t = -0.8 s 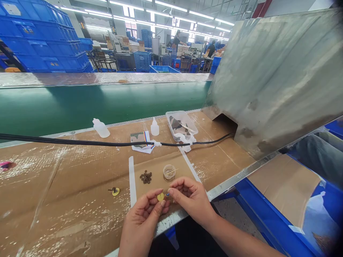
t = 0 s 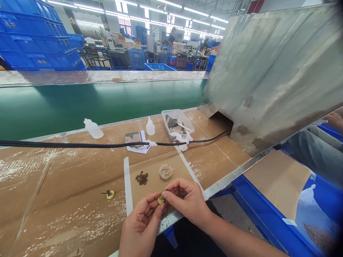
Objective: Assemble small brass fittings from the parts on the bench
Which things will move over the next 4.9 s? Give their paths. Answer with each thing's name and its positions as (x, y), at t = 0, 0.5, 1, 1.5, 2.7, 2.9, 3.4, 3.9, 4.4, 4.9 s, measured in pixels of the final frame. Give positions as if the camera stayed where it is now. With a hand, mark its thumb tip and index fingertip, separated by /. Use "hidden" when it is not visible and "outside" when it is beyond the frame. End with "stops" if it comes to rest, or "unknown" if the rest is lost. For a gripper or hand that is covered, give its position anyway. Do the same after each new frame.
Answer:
right hand: (163, 194)/(166, 194) (164, 192)/(167, 194) (164, 194)/(167, 195) (164, 196)/(167, 196) (161, 196)/(164, 197) (161, 197)/(164, 198) (160, 199)/(164, 199) (158, 200)/(165, 198) (160, 199)/(166, 200) (164, 208)/(162, 208)

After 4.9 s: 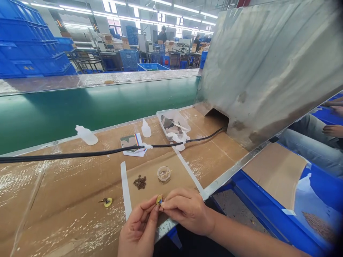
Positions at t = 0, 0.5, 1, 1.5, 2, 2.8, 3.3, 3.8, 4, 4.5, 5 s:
right hand: (164, 212)/(161, 212) (165, 208)/(162, 209) (163, 205)/(162, 206) (162, 210)/(160, 210) (162, 211)/(159, 211) (163, 211)/(160, 207) (164, 209)/(161, 210) (166, 208)/(163, 209) (165, 207)/(162, 207) (164, 203)/(161, 202) (164, 203)/(161, 203)

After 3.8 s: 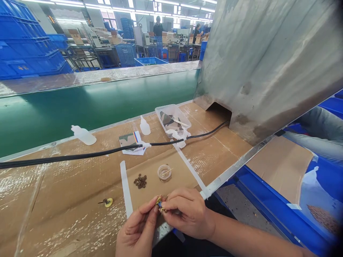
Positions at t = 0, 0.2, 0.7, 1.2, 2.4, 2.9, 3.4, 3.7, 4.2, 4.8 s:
right hand: (166, 209)/(163, 211) (165, 207)/(162, 208) (165, 204)/(162, 203) (165, 203)/(161, 204) (163, 208)/(159, 207) (164, 206)/(159, 205) (163, 204)/(162, 208) (164, 203)/(163, 209) (163, 208)/(162, 215) (163, 209)/(163, 214)

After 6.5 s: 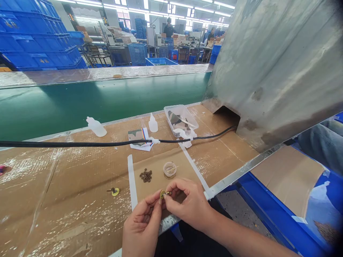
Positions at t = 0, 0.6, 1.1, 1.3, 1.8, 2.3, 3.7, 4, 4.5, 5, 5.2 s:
small blue and gold piece: (167, 193) (167, 198) (167, 198) (167, 198) (168, 198) (168, 201) (163, 203) stops
left hand: (164, 201)/(162, 191) (164, 202)/(161, 197) (164, 202)/(161, 197) (164, 202)/(161, 197) (165, 203)/(162, 198) (163, 203)/(161, 197) (161, 204)/(158, 197) (161, 204)/(159, 197) (162, 205)/(158, 198) (163, 205)/(161, 199) (162, 203)/(161, 200)
right hand: (169, 198)/(167, 199) (169, 200)/(166, 200) (169, 200)/(166, 201) (169, 199)/(166, 199) (169, 199)/(166, 201) (169, 201)/(167, 202) (167, 208)/(167, 207) (168, 207)/(167, 209) stops

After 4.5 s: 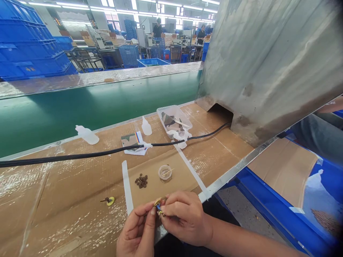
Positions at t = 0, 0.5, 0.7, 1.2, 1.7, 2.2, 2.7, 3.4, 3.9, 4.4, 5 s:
small blue and gold piece: (160, 209) (160, 209) (162, 210) (161, 208) (162, 210) (162, 208) (163, 202) (161, 199) stops
left hand: (158, 211)/(154, 204) (159, 211)/(157, 205) (158, 210)/(157, 206) (158, 208)/(159, 206) (158, 209)/(158, 207) (157, 210)/(158, 204) (158, 210)/(158, 200) (157, 207)/(156, 196) stops
right hand: (164, 215)/(162, 218) (164, 213)/(163, 215) (165, 213)/(164, 218) (164, 210)/(165, 215) (164, 211)/(162, 215) (164, 211)/(161, 212) (165, 205)/(163, 206) (161, 203)/(161, 204) (162, 200)/(157, 205) (164, 199)/(158, 204) (165, 197)/(161, 203)

